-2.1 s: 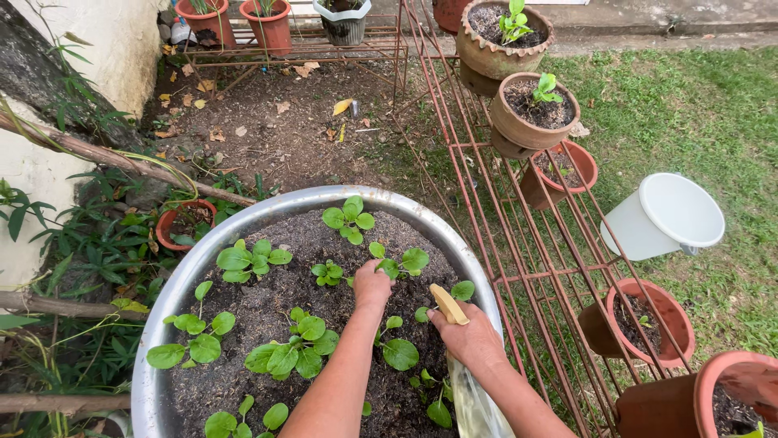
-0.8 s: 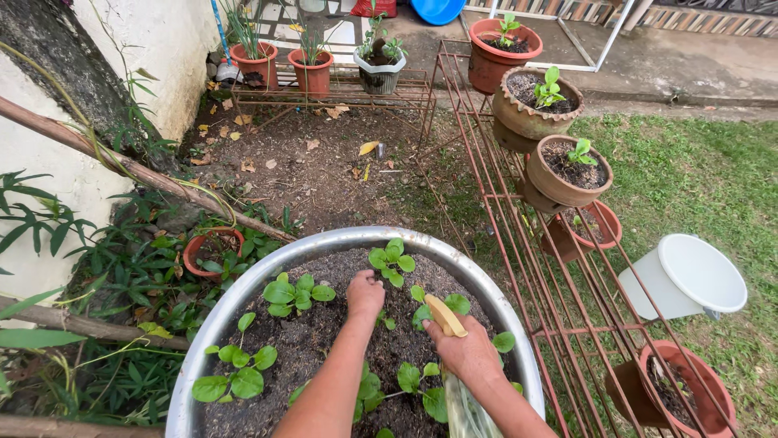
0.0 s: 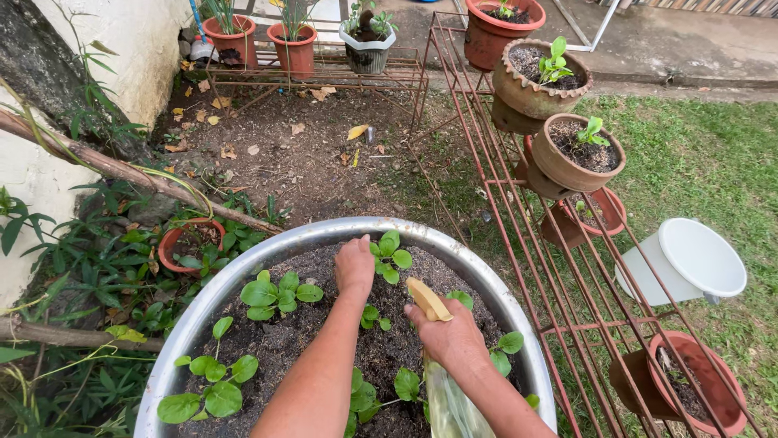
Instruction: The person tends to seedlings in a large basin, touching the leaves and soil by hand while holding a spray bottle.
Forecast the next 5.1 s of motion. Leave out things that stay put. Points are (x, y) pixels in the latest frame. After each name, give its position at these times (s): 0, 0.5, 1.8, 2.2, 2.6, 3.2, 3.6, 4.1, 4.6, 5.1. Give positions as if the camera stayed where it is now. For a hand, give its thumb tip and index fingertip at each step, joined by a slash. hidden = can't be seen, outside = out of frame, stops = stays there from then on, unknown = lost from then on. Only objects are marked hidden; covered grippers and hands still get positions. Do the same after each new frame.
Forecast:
clear spray bottle with tan trigger head: (444, 371) (451, 377) (455, 375) (459, 386) (461, 384) (460, 386) (470, 385) (478, 376) (475, 379) (415, 409)
left hand: (367, 239)/(365, 246) (376, 247)/(369, 245) (387, 258)/(401, 253) (375, 257)/(360, 247) (396, 270)/(389, 276) (390, 278)/(388, 275) (392, 265)/(400, 277) (402, 260)/(405, 265) (405, 264)/(404, 263) (355, 279)/(356, 276)
right hand: (409, 311)/(433, 307) (415, 316)/(440, 315) (423, 313)/(449, 316) (427, 327)/(449, 326) (427, 323)/(444, 320) (427, 328)/(439, 327) (439, 324)/(458, 318) (443, 313)/(457, 304) (437, 318)/(458, 316) (370, 361)/(383, 351)

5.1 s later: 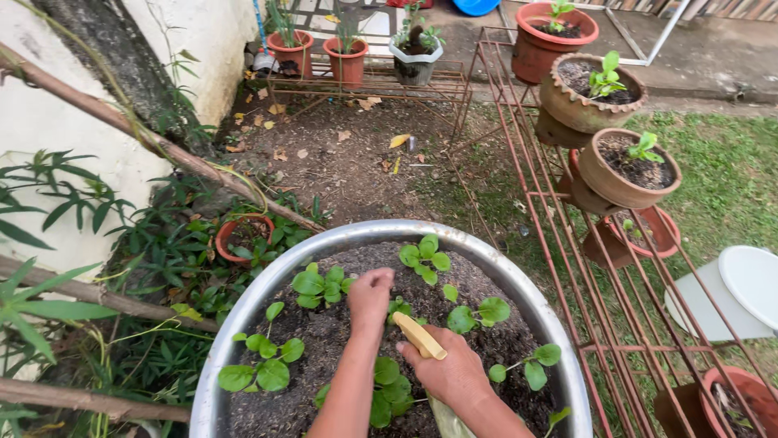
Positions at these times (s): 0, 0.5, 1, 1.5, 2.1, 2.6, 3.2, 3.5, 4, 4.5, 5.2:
clear spray bottle with tan trigger head: (441, 399) (381, 410) (373, 409) (356, 407) (366, 403) (376, 409) (365, 418) (395, 410) (403, 400) (404, 401) (392, 425)
left hand: (388, 273)/(390, 271) (310, 288)/(289, 275) (311, 287)/(292, 276) (312, 282)/(293, 270) (306, 272)/(299, 271) (314, 294)/(300, 290) (311, 297)/(305, 288) (300, 300)/(287, 300) (348, 283)/(353, 283) (346, 283)/(352, 286) (329, 317)/(334, 309)
right hand: (400, 348)/(413, 341) (335, 360)/(353, 356) (326, 357)/(348, 347) (310, 354)/(336, 339) (320, 353)/(346, 341) (329, 358)/(353, 356) (319, 364)/(346, 355) (353, 349)/(384, 336) (359, 344)/(389, 338) (361, 344)/(392, 336) (343, 362)/(366, 354)

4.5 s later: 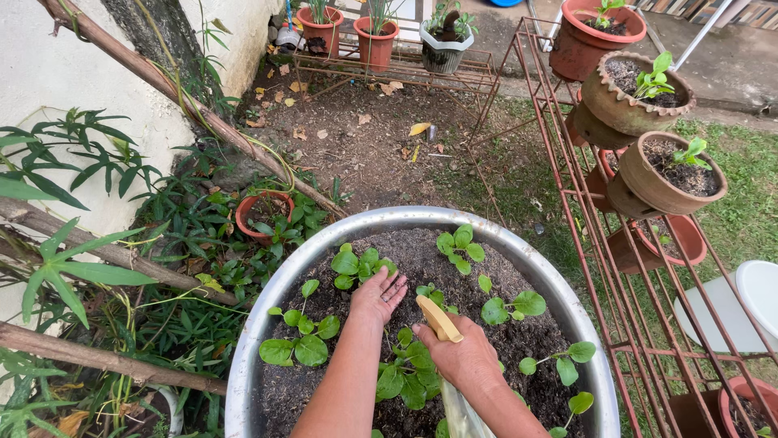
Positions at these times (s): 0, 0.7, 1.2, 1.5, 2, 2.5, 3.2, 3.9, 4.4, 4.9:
clear spray bottle with tan trigger head: (456, 388) (451, 411) outside outside outside outside outside outside outside outside
left hand: (385, 268)/(388, 271) (371, 301)/(374, 293) (288, 337)/(295, 324) (265, 295)/(271, 286) (288, 306)/(299, 289) (281, 344)/(269, 344) (270, 336)/(269, 349) (314, 337)/(319, 336) stops
right hand: (415, 329)/(441, 324) (405, 346)/(422, 339) (379, 407)/(402, 382) (348, 427)/(372, 406) outside/(347, 434) outside outside outside outside outside

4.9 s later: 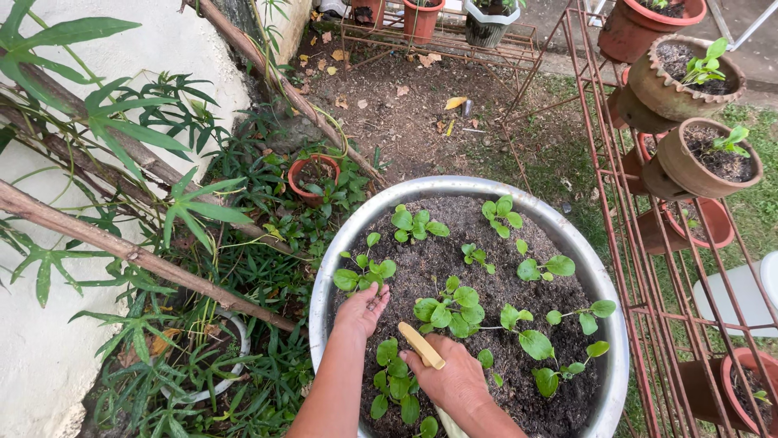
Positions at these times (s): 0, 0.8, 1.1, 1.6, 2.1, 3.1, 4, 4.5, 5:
clear spray bottle with tan trigger head: (442, 408) (432, 397) (432, 402) (435, 408) (460, 411) (460, 407) (467, 391) (439, 418) (435, 414)
left hand: (375, 283)/(376, 282) (354, 281)/(348, 279) (355, 279)/(351, 277) (359, 282)/(356, 279) (358, 297)/(360, 306) (384, 293)/(380, 292) (381, 271)/(389, 268) (351, 317)/(343, 299) (360, 326)/(351, 294)
right hand: (403, 356)/(419, 352) (387, 342)/(404, 340) (385, 348)/(403, 348) (389, 354)/(406, 351) (417, 354)/(434, 356) (418, 351)/(436, 354) (424, 338)/(440, 336) (400, 374)/(416, 375) (397, 374)/(409, 365)

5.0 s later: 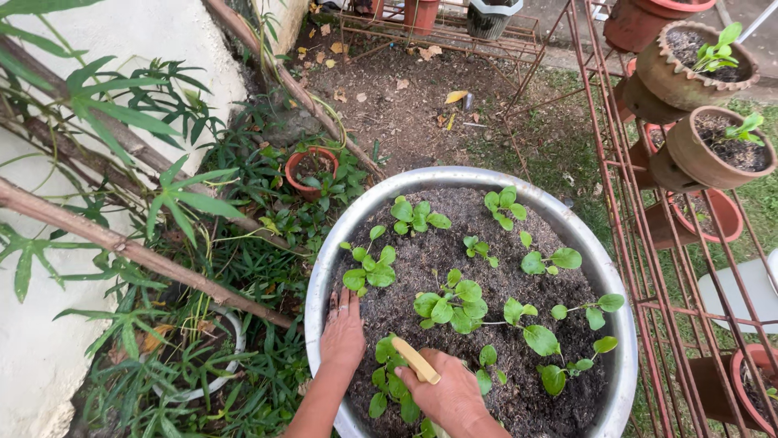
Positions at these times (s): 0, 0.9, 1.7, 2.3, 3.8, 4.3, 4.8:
clear spray bottle with tan trigger head: (439, 412) (462, 425) outside outside outside outside outside
left hand: (361, 321)/(352, 288) (354, 325)/(361, 295) (472, 300)/(463, 301) (599, 301)/(602, 280) (619, 302)/(620, 284) (662, 313)/(641, 327) (615, 335)/(633, 322)
right hand: (399, 370)/(412, 362) (420, 381)/(436, 372) outside outside outside/(754, 427) outside outside

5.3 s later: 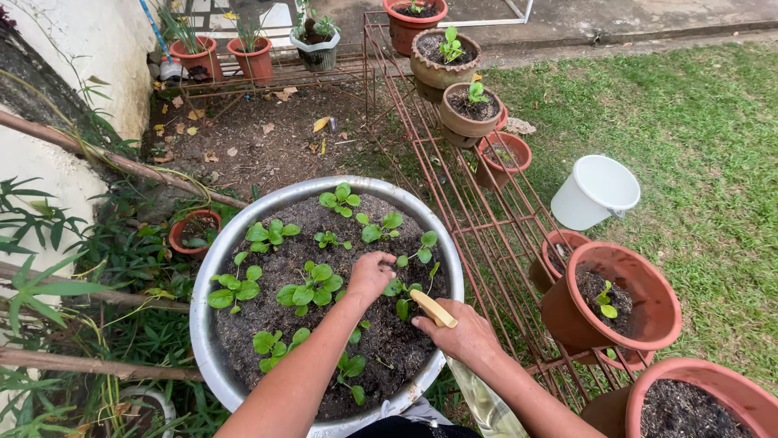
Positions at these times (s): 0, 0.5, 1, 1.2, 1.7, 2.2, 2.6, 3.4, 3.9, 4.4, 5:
clear spray bottle with tan trigger head: (468, 374) (453, 374) (441, 391) (434, 395) (431, 402) (394, 397) (371, 388) (381, 397) (383, 406) (388, 407) (392, 402)
left hand: (393, 275)/(393, 261) (381, 281)/(379, 279) (360, 322)/(362, 307) (346, 323)/(351, 316) (358, 323)/(360, 320) (294, 336)/(296, 327) (270, 354)/(271, 342) (289, 359)/(289, 352) (295, 375)/(297, 363) (309, 384)/(301, 370) (306, 379)/(305, 378)
right hand: (416, 324)/(432, 319) (398, 327)/(412, 319) (381, 356)/(397, 352) (378, 358)/(392, 354) (375, 367)/(393, 363) (321, 383)/(338, 373) (300, 385)/(318, 369) (315, 394)/(332, 381) (318, 406)/(336, 395) (330, 415)/(348, 406) (331, 410)/(347, 393)

